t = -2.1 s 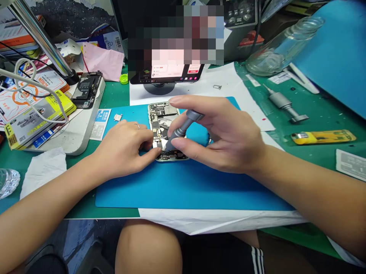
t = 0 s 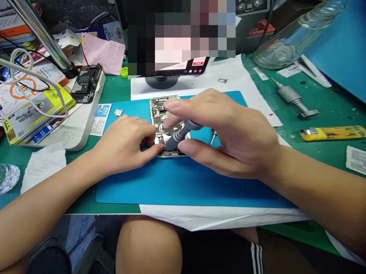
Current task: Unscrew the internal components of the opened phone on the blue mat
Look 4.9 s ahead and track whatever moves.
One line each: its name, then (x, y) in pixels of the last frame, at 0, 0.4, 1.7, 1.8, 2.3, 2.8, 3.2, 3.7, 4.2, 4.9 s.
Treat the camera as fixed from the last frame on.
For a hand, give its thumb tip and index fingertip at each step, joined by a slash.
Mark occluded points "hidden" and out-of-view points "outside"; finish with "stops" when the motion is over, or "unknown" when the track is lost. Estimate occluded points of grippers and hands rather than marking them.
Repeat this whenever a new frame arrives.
silver precision screwdriver: (179, 135) (178, 136) (177, 134) (177, 134) (275, 49) (224, 69) (193, 116) (193, 109) stops
dark gray precision screwdriver: (214, 135) (214, 135) (214, 135) (214, 135) (214, 135) (214, 135) (214, 135) (231, 114) (243, 116) hidden
left hand: (160, 144)/(148, 149) (161, 143)/(149, 149) (157, 133)/(150, 144) (155, 121)/(147, 137) (155, 115)/(149, 130) (155, 123)/(151, 134) (157, 127)/(151, 137) (156, 127)/(151, 137) (156, 126)/(150, 137) (165, 135)/(164, 133)
right hand: (182, 141)/(152, 118) (181, 139)/(154, 122) (180, 140)/(146, 123) (180, 142)/(147, 124) (244, 63)/outside (208, 84)/(214, 70) (200, 111)/(194, 117) (210, 103)/(219, 103) (215, 104)/(211, 103) (210, 103)/(230, 84)

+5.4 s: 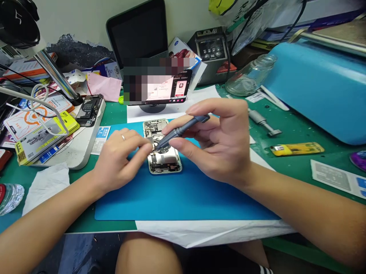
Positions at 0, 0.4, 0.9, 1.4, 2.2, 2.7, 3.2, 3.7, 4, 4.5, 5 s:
dark gray precision screwdriver: (179, 132) (167, 141) (160, 142) (178, 129) stops
left hand: (150, 145)/(150, 151) (136, 134)/(143, 137) (136, 136)/(144, 137) (149, 146)/(151, 145) (150, 147)/(148, 148) (148, 147)/(148, 149) (149, 147)/(148, 149) stops
right hand: (169, 144)/(187, 123) (164, 149)/(171, 145) (160, 149)/(163, 146) (170, 142)/(183, 124) (170, 141)/(186, 124) (170, 141)/(187, 124) (171, 142)/(189, 125) (170, 142)/(186, 126) (170, 143)/(187, 124) stops

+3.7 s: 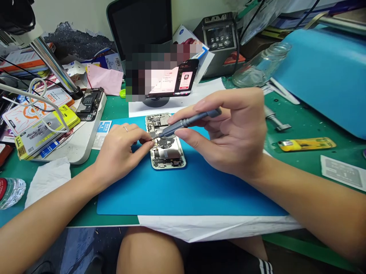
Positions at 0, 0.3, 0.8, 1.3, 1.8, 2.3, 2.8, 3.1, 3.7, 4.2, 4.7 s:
dark gray precision screwdriver: (186, 123) (187, 122) (188, 122) (188, 122) (188, 122) (186, 130) (180, 138) (178, 139) (173, 143) stops
left hand: (152, 143)/(150, 145) (152, 142)/(150, 145) (153, 143)/(151, 144) (153, 143)/(152, 146) (155, 145)/(152, 145) (154, 154)/(148, 153) (157, 157)/(149, 154) stops
right hand: (174, 136)/(194, 117) (174, 136)/(195, 115) (175, 135)/(196, 113) (173, 136)/(193, 112) (174, 136)/(192, 110) (179, 134)/(182, 107) (173, 143)/(167, 122) (171, 146)/(164, 124) (174, 149)/(155, 133) (170, 150)/(157, 138) (170, 151)/(153, 139)

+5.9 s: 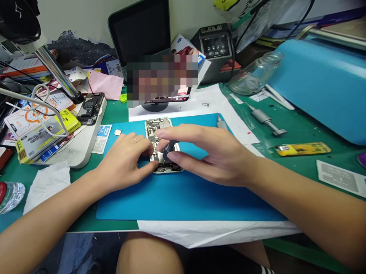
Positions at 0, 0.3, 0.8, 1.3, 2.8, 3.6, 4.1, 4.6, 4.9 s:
dark gray precision screwdriver: (169, 149) (168, 151) (170, 151) (169, 152) (164, 160) (187, 124) (188, 126) stops
left hand: (156, 161)/(150, 158) (157, 160)/(152, 157) (157, 160)/(151, 157) (155, 158)/(152, 157) (132, 127)/(149, 135) (147, 143)/(150, 133) (148, 137)/(151, 133) (146, 138)/(150, 136) (147, 138)/(151, 137)
right hand: (170, 156)/(150, 141) (173, 155)/(150, 142) (171, 157)/(151, 144) (174, 154)/(150, 144) (160, 166)/(168, 167) (176, 133)/(184, 111) (176, 133)/(184, 102) (175, 135)/(183, 103) (175, 134)/(179, 106)

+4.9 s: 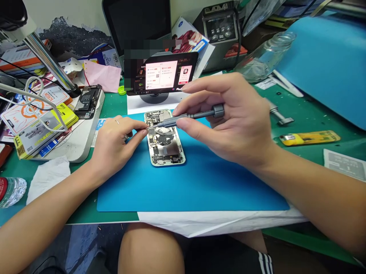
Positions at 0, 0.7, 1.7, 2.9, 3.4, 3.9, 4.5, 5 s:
dark gray precision screwdriver: (188, 117) (189, 116) (185, 123) (165, 134) (161, 138) (156, 141) (156, 141) (158, 137)
left hand: (146, 131)/(149, 130) (150, 134)/(151, 135) (162, 148)/(164, 151) (166, 170)/(140, 162) (165, 169)/(142, 163) (165, 168)/(143, 162) (162, 167)/(148, 158) (162, 168)/(144, 161)
right hand: (174, 124)/(178, 92) (173, 124)/(187, 95) (169, 134)/(184, 102) (161, 146)/(158, 114) (164, 146)/(152, 118) (162, 148)/(142, 126) (160, 147)/(142, 135) (161, 144)/(143, 129)

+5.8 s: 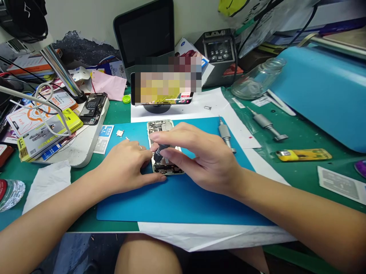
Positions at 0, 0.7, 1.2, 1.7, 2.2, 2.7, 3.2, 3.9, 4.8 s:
dark gray precision screwdriver: (161, 153) (189, 134) (195, 148) (197, 149) (197, 118) (189, 135) (178, 131) (189, 134) (189, 135)
left hand: (163, 177)/(144, 171) (164, 178)/(143, 170) (165, 178)/(142, 170) (165, 178)/(142, 170) (165, 178)/(143, 170) (165, 178)/(141, 171) (165, 178)/(141, 171) (165, 180)/(141, 170) (166, 185)/(140, 172)
right hand: (164, 152)/(147, 145) (188, 139)/(182, 118) (186, 130)/(179, 128) (188, 133)/(182, 130) (199, 117)/(192, 118) (198, 135)/(187, 140) (197, 145)/(183, 149) (192, 137)/(189, 140) (187, 135)/(184, 135)

